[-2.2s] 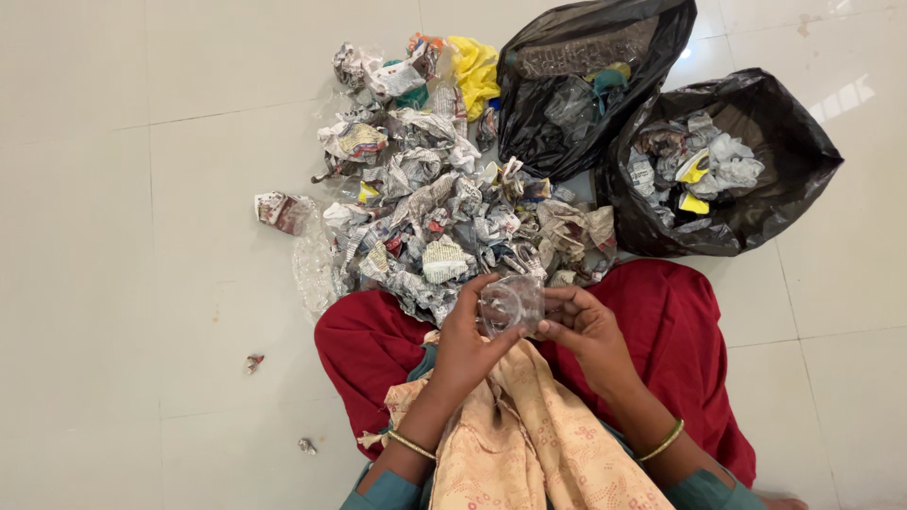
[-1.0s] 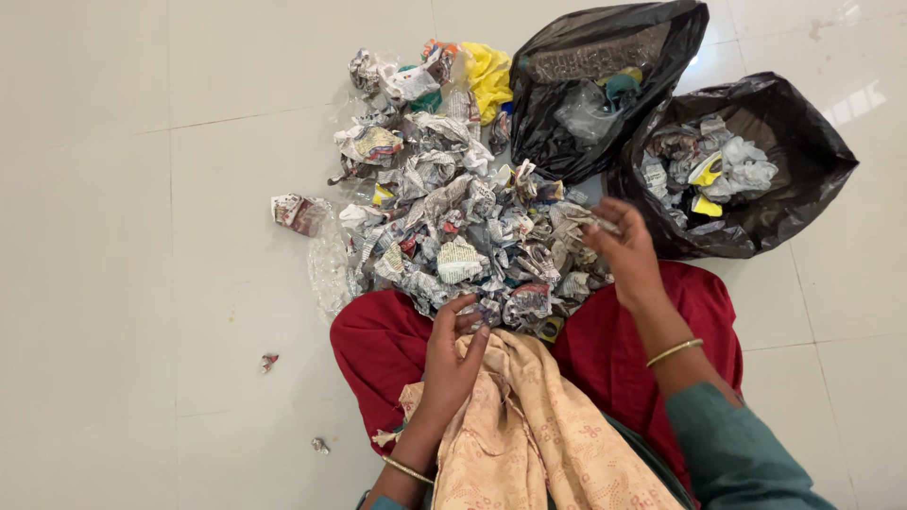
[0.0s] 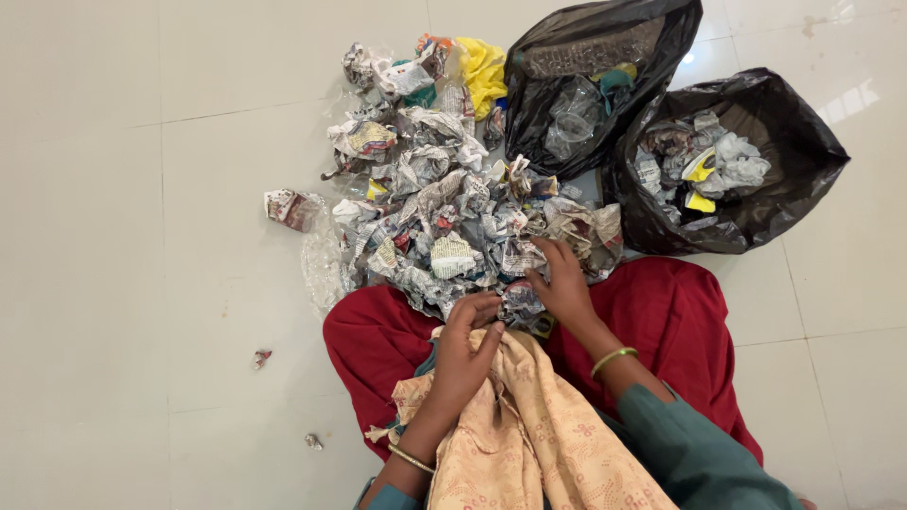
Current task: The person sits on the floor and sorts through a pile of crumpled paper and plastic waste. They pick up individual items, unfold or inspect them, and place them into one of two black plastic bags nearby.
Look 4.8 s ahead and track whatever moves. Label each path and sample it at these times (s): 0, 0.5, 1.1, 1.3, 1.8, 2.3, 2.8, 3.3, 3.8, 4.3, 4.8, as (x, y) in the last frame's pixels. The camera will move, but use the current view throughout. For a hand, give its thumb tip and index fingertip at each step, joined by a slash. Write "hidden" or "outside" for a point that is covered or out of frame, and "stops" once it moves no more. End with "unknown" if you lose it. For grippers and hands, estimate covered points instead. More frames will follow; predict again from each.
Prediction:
newspaper scrap with bold headline: (522, 258) (508, 269) (525, 307) (521, 304) (526, 320) (526, 319) (524, 306) (532, 326) (547, 330) (506, 322) (519, 333)
left hand: (501, 324)/(498, 302) (501, 320)/(486, 285) (531, 330)/(521, 288) (525, 329)/(512, 289) (521, 326)/(505, 282) (487, 292)/(487, 284) (524, 334)/(514, 273) (517, 332)/(512, 317) (538, 344)/(542, 331) (497, 314)/(491, 304) (514, 333)/(521, 323)
right hand: (527, 270)/(533, 236) (520, 268)/(524, 262) (563, 273)/(558, 272) (551, 287)/(552, 272) (538, 311)/(536, 292) (545, 298)/(553, 251) (542, 310)/(549, 254) (546, 316)/(548, 304) (542, 321)/(535, 307) (513, 342)/(505, 306) (536, 331)/(532, 324)

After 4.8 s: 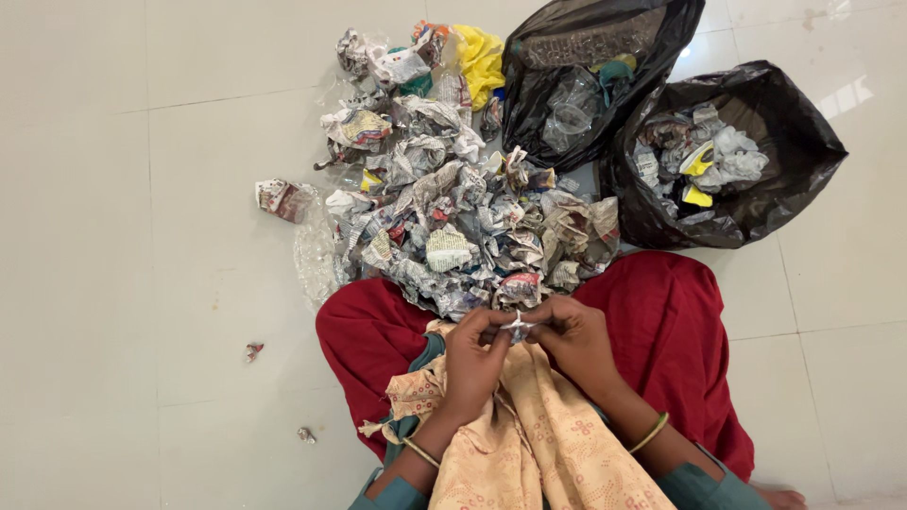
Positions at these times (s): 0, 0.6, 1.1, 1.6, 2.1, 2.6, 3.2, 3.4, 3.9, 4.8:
newspaper scrap with bold headline: (516, 329) (590, 268) hidden hidden hidden hidden hidden hidden hidden hidden
long newspaper strip with red patch: (519, 289) (519, 289) (519, 289) (512, 297) (515, 305) (536, 288) (628, 259) (602, 277) (594, 308) (527, 326)
left hand: (509, 328)/(517, 318) (465, 310)/(461, 290) (451, 303)/(448, 287) (468, 307)/(467, 289) (528, 322)/(475, 260) (470, 295)/(458, 272) (481, 288)/(407, 232) (519, 297)/(448, 223) (537, 328)/(527, 319) (523, 322)/(531, 298)
right hand: (530, 327)/(527, 320) (615, 280)/(609, 274) (608, 255)/(618, 224) (536, 301)/(526, 287) (538, 303)/(534, 281) (605, 259)/(610, 244) (648, 248)/(652, 227) (629, 272)/(622, 249) (649, 257)/(646, 235) (535, 321)/(517, 277)

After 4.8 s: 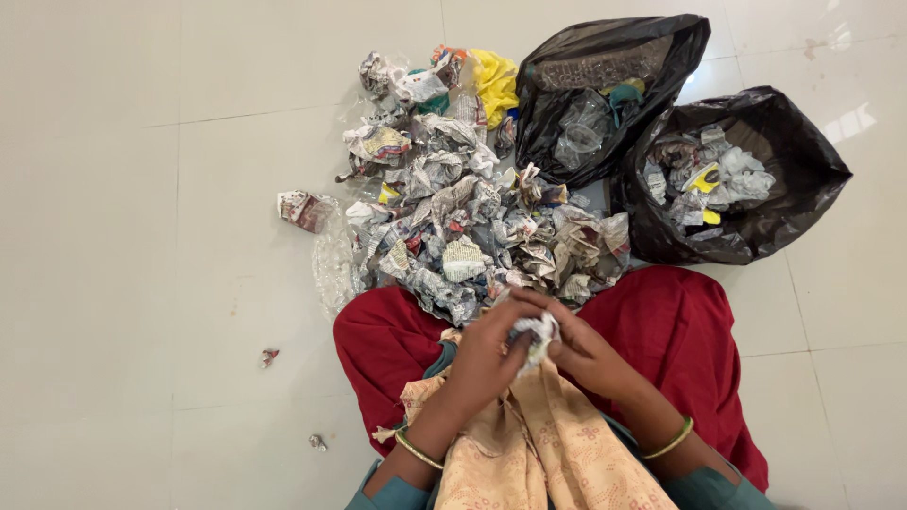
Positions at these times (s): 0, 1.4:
long newspaper strip with red patch: (534, 337) (540, 318)
right hand: (542, 337)/(524, 294) (556, 305)/(541, 295)

